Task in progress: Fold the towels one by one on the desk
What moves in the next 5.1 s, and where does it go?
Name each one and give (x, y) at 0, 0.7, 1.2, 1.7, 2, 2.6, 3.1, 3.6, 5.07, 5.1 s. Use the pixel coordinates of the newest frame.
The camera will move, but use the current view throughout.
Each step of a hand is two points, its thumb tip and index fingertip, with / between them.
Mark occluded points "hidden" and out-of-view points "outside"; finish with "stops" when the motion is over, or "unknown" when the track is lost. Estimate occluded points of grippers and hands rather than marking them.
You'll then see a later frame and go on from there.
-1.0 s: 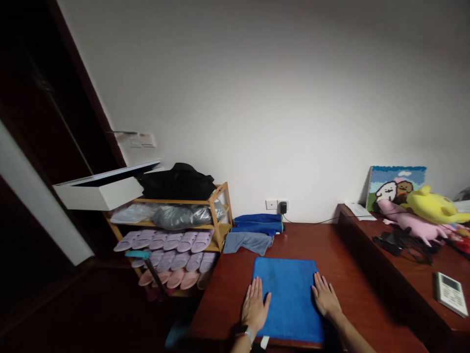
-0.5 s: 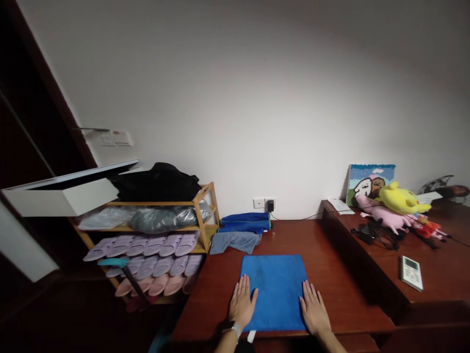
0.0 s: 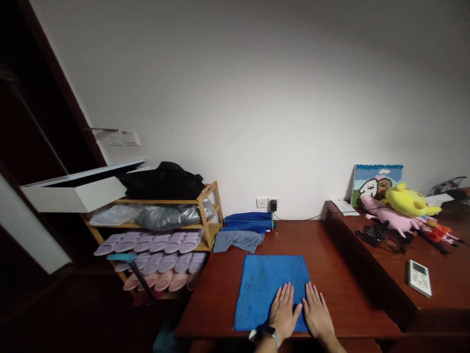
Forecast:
left hand: (298, 304)/(294, 285) (257, 308)/(249, 290) (255, 304)/(249, 286) (294, 306)/(291, 285) (253, 295)/(249, 280) (249, 299)/(244, 281) (246, 295)/(240, 283) (288, 284)/(284, 270) (260, 278)/(257, 264) (261, 278)/(259, 263)
right hand: (302, 301)/(305, 286) (308, 301)/(311, 288) (305, 311)/(307, 294) (305, 312)/(307, 295) (306, 313)/(308, 296) (299, 284)/(302, 272) (298, 286)/(302, 274) (298, 288)/(301, 275) (298, 270)/(301, 261) (298, 270)/(301, 261)

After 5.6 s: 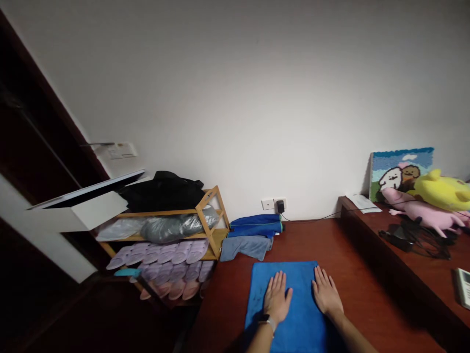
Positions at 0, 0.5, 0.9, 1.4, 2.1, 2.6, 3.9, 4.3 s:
bright blue square towel: (289, 305) (289, 305) (289, 305) (289, 305) (289, 305) (289, 305) hidden (318, 286)
left hand: (290, 290)/(285, 273) (266, 286)/(262, 271) (266, 287)/(261, 271) (280, 279)/(276, 264) (270, 272)/(265, 259) (254, 276)/(247, 266) (223, 293)/(219, 284) (223, 293)/(219, 284)
right hand: (313, 282)/(316, 269) (312, 279)/(315, 266) (310, 275)/(314, 262) (310, 273)/(313, 261) unknown

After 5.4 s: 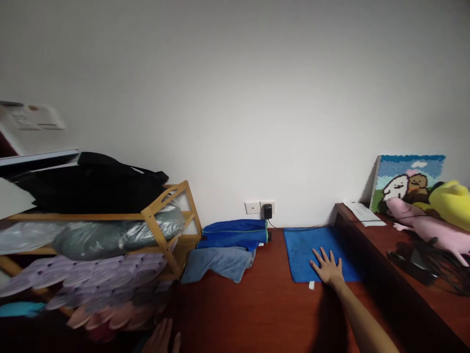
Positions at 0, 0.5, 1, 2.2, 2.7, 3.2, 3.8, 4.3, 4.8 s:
bright blue square towel: (316, 273) (317, 256) stops
grey-blue towel with white lettering: (219, 263) (219, 263) (219, 263) (218, 333) outside outside outside outside outside

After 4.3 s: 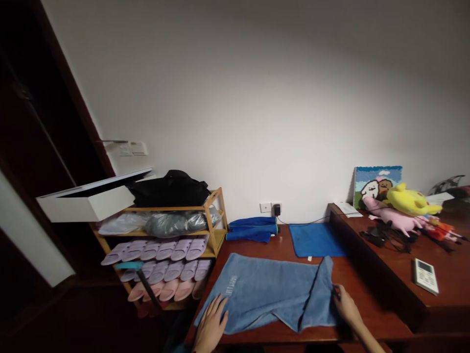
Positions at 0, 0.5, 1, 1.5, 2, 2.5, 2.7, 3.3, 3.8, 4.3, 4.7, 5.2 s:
grey-blue towel with white lettering: (272, 290) (279, 295) (280, 297) (280, 286) stops
left hand: (224, 313)/(228, 300) (226, 325)/(224, 312) (225, 300)/(225, 287) (231, 277)/(232, 268) (231, 272)/(233, 261) (233, 273)/(233, 262) (233, 273)/(233, 262) (233, 272)/(233, 262) stops
right hand: (337, 292)/(332, 286) (357, 292)/(351, 286) (336, 283)/(332, 276) (327, 275)/(327, 266) (326, 270)/(327, 261) (330, 273)/(330, 262) (325, 268)/(327, 260) (249, 275)/(251, 264) (324, 272)/(327, 262) (332, 271)/(333, 263) (288, 262)/(288, 254) (326, 270)/(327, 262)

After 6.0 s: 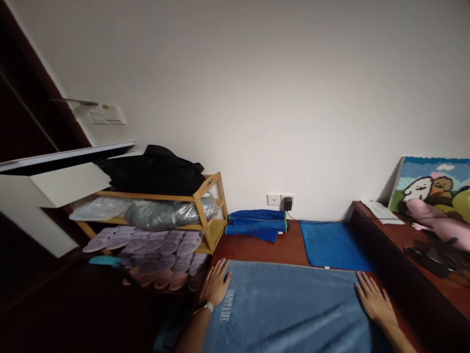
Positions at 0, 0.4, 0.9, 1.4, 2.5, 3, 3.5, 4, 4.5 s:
grey-blue towel with white lettering: (292, 308) (292, 308) (292, 308) (292, 308) (292, 308) (292, 308) (288, 296) (291, 311) (291, 311)
right hand: (356, 287)/(357, 273) (343, 280)/(345, 269) (255, 281)/(259, 266) (339, 285)/(335, 273) (329, 255)/(329, 248) (329, 251)/(337, 245) (341, 281)/(339, 269) (344, 278)/(344, 266) (345, 282)/(349, 270)

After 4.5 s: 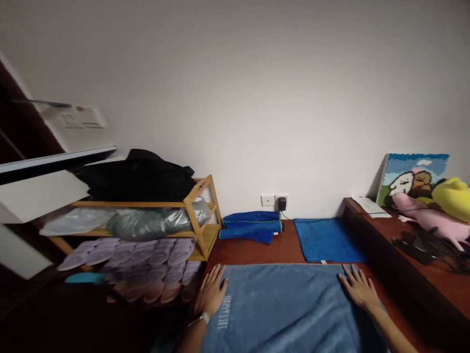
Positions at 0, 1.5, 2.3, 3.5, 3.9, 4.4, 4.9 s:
left hand: (224, 279)/(225, 266) (225, 279)/(224, 265) (225, 280)/(225, 266) (223, 277)/(225, 268) (223, 331)/(226, 311) (227, 341)/(228, 314) (227, 338)/(227, 311)
right hand: (340, 278)/(344, 265) (328, 275)/(327, 262) (340, 275)/(342, 265) (349, 281)/(347, 268) (278, 324)/(273, 302) (319, 335)/(319, 310) (358, 332)/(356, 308)

